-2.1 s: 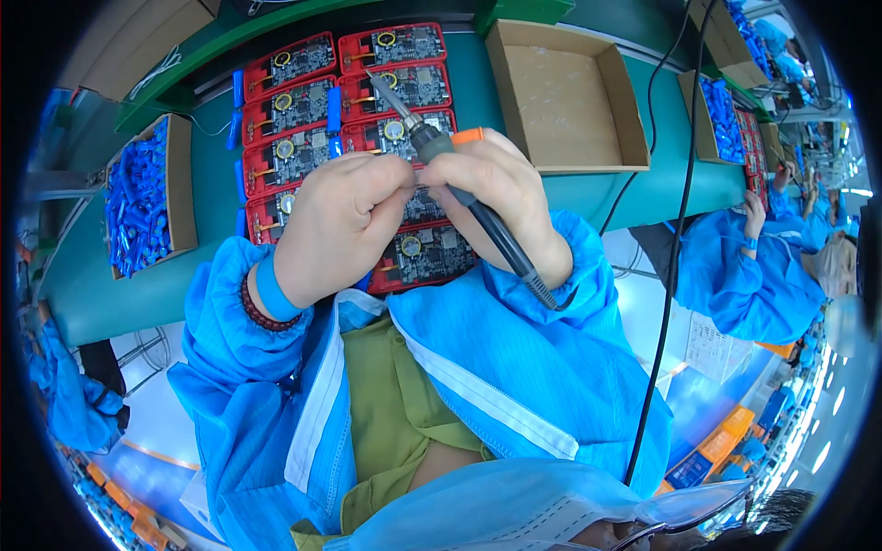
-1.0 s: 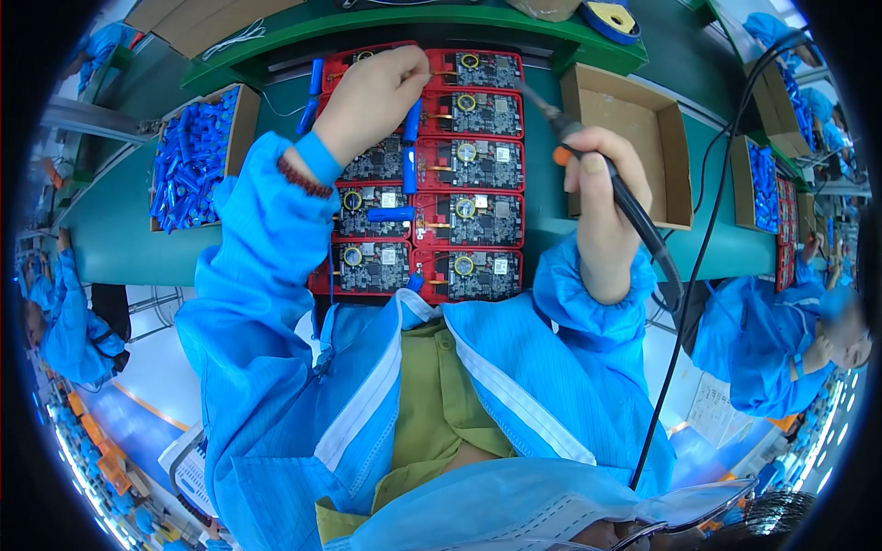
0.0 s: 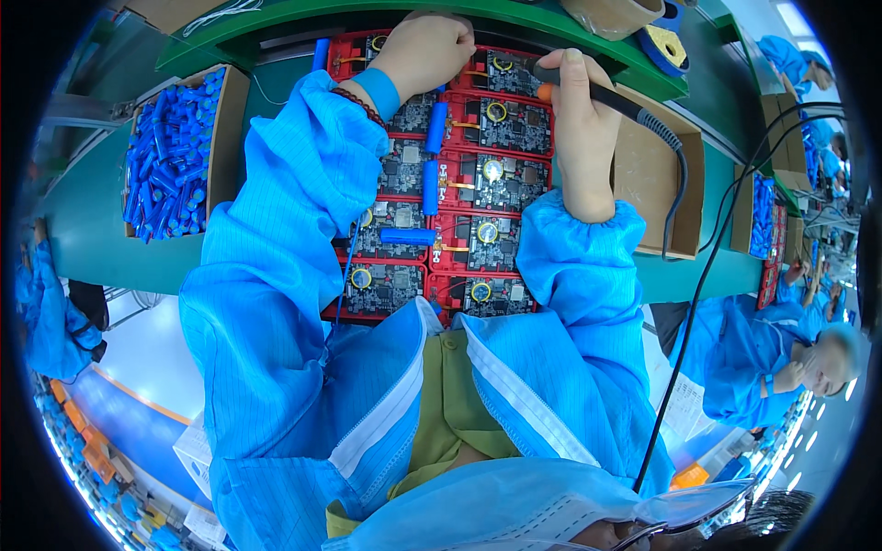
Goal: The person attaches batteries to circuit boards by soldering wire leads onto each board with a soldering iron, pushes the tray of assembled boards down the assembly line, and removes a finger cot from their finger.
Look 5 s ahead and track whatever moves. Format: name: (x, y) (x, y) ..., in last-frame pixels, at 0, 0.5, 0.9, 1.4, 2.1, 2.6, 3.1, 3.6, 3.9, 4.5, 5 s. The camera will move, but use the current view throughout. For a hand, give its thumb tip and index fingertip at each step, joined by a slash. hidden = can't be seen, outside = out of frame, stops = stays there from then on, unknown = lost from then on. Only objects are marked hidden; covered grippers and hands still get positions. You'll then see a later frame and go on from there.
black soldering iron: (590, 90) (587, 90) (583, 92) (585, 90) (580, 89) (584, 89) (587, 91) (646, 129) (779, 200) (762, 107) (736, 41)
left hand: (470, 45)/(461, 46) (472, 45)/(461, 42) (471, 45)/(461, 43) (467, 45)/(458, 44) (471, 47)/(461, 51) (471, 47)/(463, 52) (470, 48)/(461, 51) (462, 45)/(457, 47) (457, 48)/(452, 52) (431, 53)/(432, 39) (278, 216)/(282, 196)
right hand: (570, 54)/(542, 63) (569, 57)/(542, 66) (562, 59)/(539, 67) (569, 58)/(544, 63) (561, 58)/(537, 63) (568, 60)/(542, 62) (571, 61)/(545, 61) (641, 92)/(606, 89) (781, 165)/(753, 130) (730, 9)/outside (598, 236)/(588, 206)

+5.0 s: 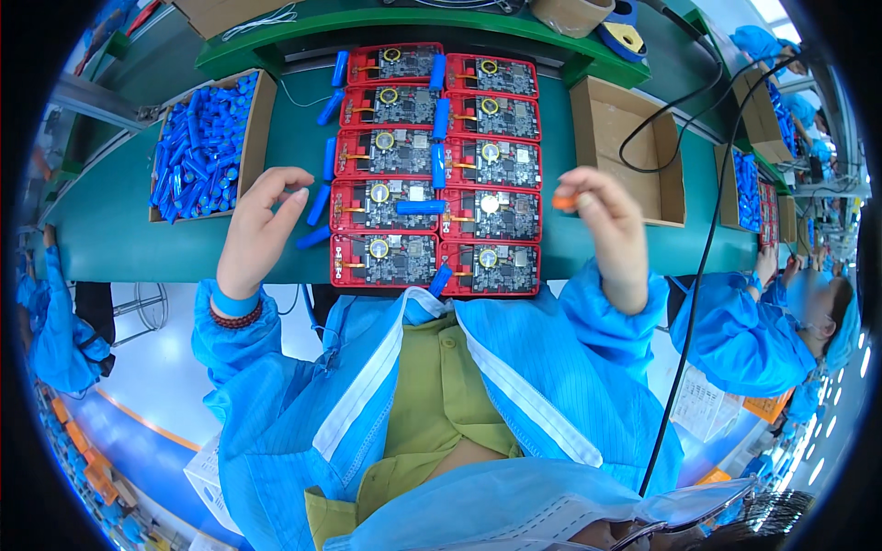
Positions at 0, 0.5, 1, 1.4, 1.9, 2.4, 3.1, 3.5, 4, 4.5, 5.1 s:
left hand: (304, 195)/(308, 179) (318, 138)/(321, 127) (315, 142)/(317, 134) (333, 144)/(338, 139) (341, 135)/(342, 129) stops
right hand: (584, 194)/(572, 171) (541, 159)/(553, 132) (535, 157)/(542, 131) (540, 164)/(547, 133) (545, 157)/(551, 126) (545, 155)/(549, 125) (546, 156)/(550, 129) stops

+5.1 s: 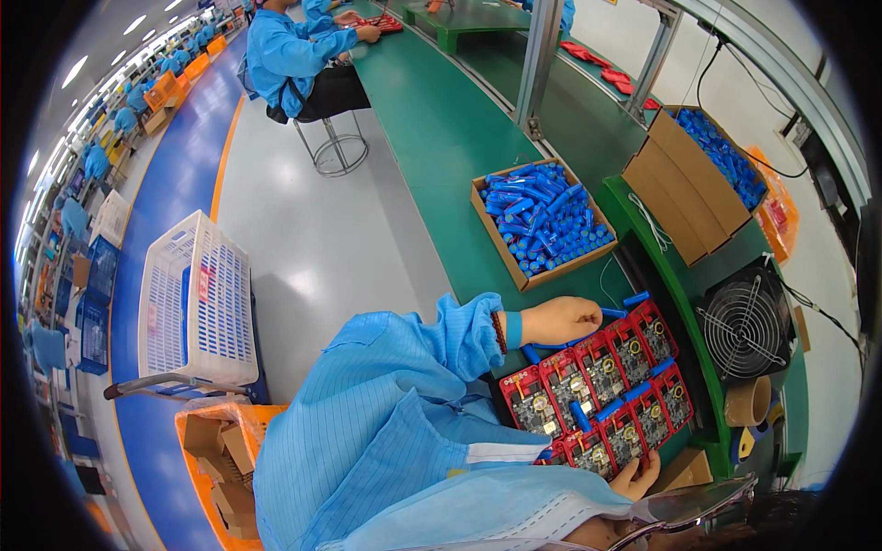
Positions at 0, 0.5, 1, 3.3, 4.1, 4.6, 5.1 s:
left hand: (594, 329)/(597, 325) (594, 328)/(596, 324) (596, 328)/(596, 325) (593, 348)/(600, 338) (579, 318)/(586, 315) (578, 310)/(583, 309) (580, 309)/(585, 309)

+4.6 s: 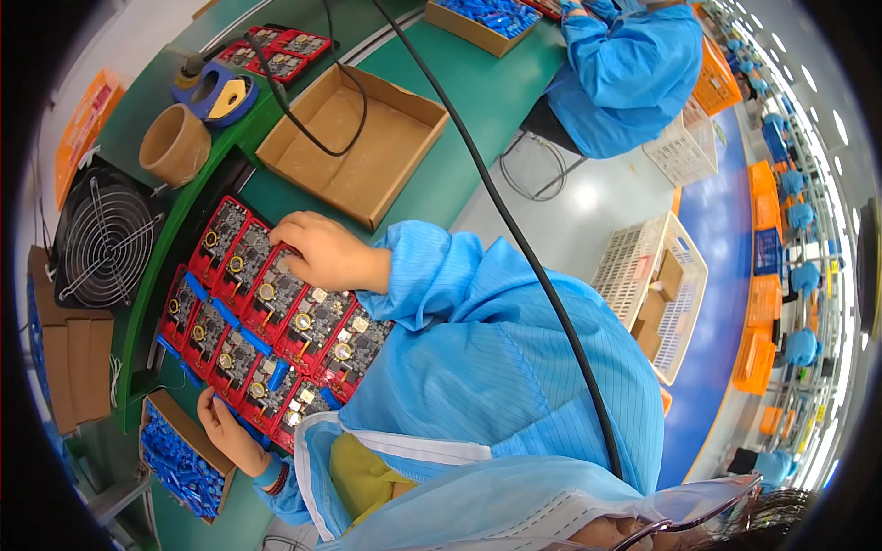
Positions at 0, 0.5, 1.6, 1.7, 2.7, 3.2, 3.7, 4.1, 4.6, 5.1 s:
tray of red-cased circuit boards: (262, 320) (262, 320) (262, 320) (262, 320) (262, 320) (262, 320) (262, 320) (262, 320) (262, 320) (282, 318)
left hand: (215, 400)/(212, 388) (213, 397)/(211, 387) (216, 396)/(213, 384) (215, 396)/(212, 385) (222, 373)/(214, 369) (224, 372)/(216, 367) (227, 368)/(218, 363) (215, 384)/(208, 378) (272, 457)/(265, 451) (319, 442)/(328, 428)
right hand: (293, 263)/(278, 242) (292, 260)/(277, 241) (295, 260)/(282, 239) (293, 262)/(277, 240) (311, 212)/(303, 195) (308, 224)/(299, 202) (316, 211)/(303, 195) (301, 224)/(286, 210) (396, 244)/(381, 238) (410, 296)/(394, 284)

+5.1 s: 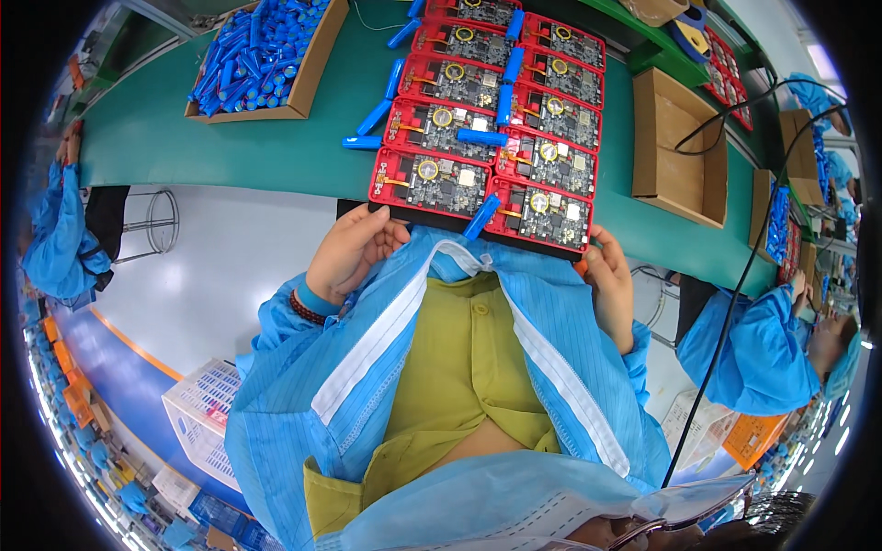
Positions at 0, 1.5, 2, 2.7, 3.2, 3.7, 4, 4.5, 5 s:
tray of red-cased circuit boards: (498, 124) (540, 53) outside outside hidden hidden hidden hidden hidden
blue cylindrical battery: (515, 26) (553, 14) hidden hidden hidden hidden hidden hidden hidden
left hand: (382, 209)/(399, 212) (429, 58)/(435, 53) (445, 50)/(454, 43) (470, 71)/(481, 75) (472, 80)/(475, 75) (475, 79)/(474, 85) (468, 77)/(469, 85) stops
right hand: (588, 250)/(585, 230) (586, 152)/(581, 128) outside outside (405, 114)/(376, 87) (364, 218)/(334, 214) (358, 216)/(335, 208) (365, 230)/(341, 224) (365, 232)/(340, 229)

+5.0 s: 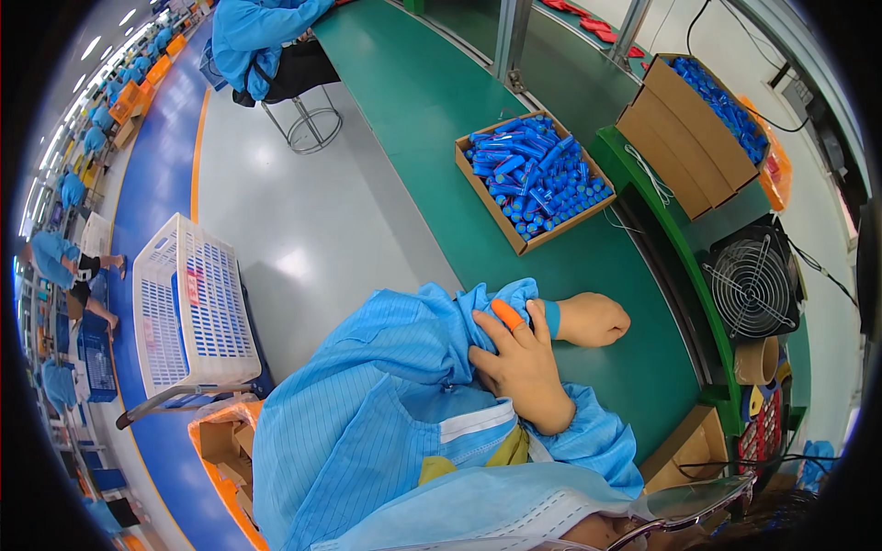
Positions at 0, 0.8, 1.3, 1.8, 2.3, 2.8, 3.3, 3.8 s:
right hand: (484, 364)/(476, 348) (491, 348)/(491, 323) (493, 353)/(487, 336) (490, 353)/(479, 329) (490, 351)/(485, 332) (489, 353)/(482, 325) stops

